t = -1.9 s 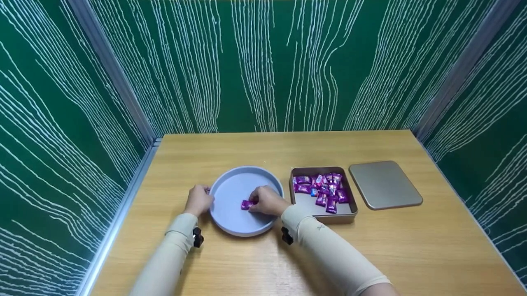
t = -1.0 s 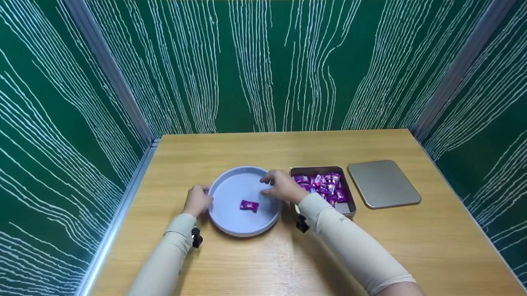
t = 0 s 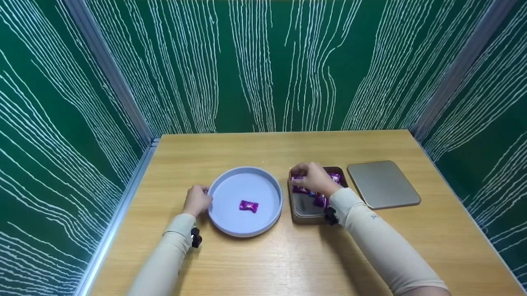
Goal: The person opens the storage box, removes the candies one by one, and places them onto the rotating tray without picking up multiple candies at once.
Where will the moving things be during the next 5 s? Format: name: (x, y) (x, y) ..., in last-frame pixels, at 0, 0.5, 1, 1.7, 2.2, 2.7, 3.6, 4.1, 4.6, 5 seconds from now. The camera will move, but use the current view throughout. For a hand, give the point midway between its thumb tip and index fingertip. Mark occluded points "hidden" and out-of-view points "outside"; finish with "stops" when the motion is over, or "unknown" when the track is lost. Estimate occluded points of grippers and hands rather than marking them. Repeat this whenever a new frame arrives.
purple wrapped candy: (300, 189) (300, 189) (299, 188) (299, 191) (301, 192) (305, 183) (291, 171) (276, 179) (265, 188) (257, 199)
right hand: (301, 176) (308, 181) (310, 186) (311, 192) (314, 192) (316, 183) (302, 172) (288, 180) (275, 190) (268, 199)

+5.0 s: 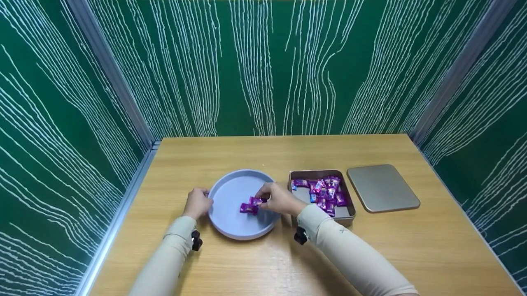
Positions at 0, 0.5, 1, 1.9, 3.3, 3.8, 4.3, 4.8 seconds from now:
purple wrapped candy: (257, 201) (249, 210) (245, 218) stops
right hand: (268, 202) (260, 212) (258, 218) (259, 218) (312, 188) (325, 194) (329, 200) (328, 202)

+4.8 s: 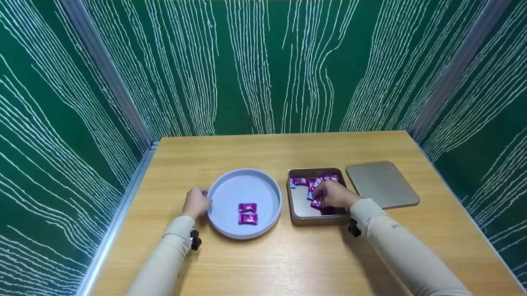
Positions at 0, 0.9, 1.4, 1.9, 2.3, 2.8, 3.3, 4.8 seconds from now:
purple wrapped candy: (317, 202) (310, 199) (308, 186) (296, 182) (282, 183) (267, 189) (260, 194) (256, 200)
right hand: (328, 200) (325, 199) (323, 188) (310, 184) (296, 185) (281, 191) (274, 195) (268, 199)

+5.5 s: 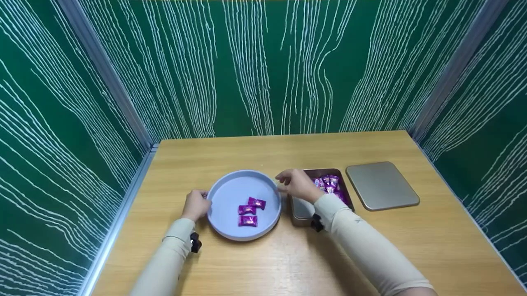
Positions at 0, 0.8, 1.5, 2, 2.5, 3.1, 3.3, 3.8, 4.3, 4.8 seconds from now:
blue, white and pink wrapped candy: (310, 196) (310, 196) (310, 196) (311, 197) (312, 197) (315, 191) (313, 189) (300, 185) (282, 189) (269, 197)
right hand: (287, 183) (312, 180) (319, 193) (319, 198) (322, 197) (324, 190) (321, 187) (309, 184) (292, 187) (280, 195)

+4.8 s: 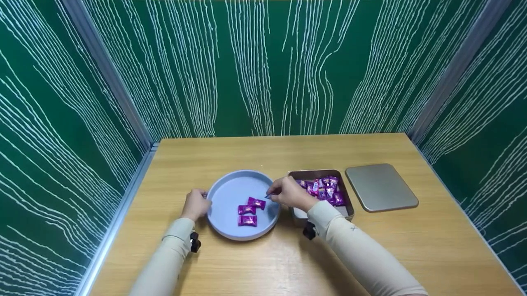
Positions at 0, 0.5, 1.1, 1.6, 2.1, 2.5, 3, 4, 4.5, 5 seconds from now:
blue, white and pink wrapped candy: (269, 197) (261, 205) (259, 213) (263, 217) stops
right hand: (280, 195) (271, 205) (268, 213) (267, 210) (286, 191) (302, 185) (315, 183) (319, 185) (317, 191) (318, 197)

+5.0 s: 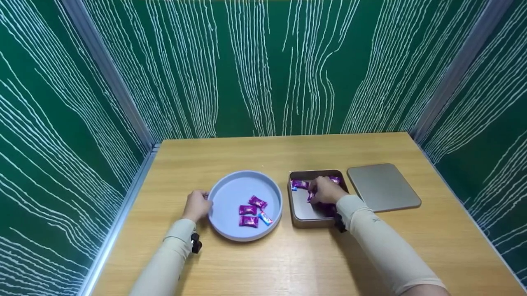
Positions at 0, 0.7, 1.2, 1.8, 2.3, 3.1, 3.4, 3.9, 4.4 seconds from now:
purple wrapped candy: (312, 195) (312, 192) (297, 187) (279, 193) (271, 200) (269, 212) stops
right hand: (320, 197) (319, 192) (305, 188) (287, 194) (279, 201) (278, 204) (280, 199) (298, 187) (317, 186)

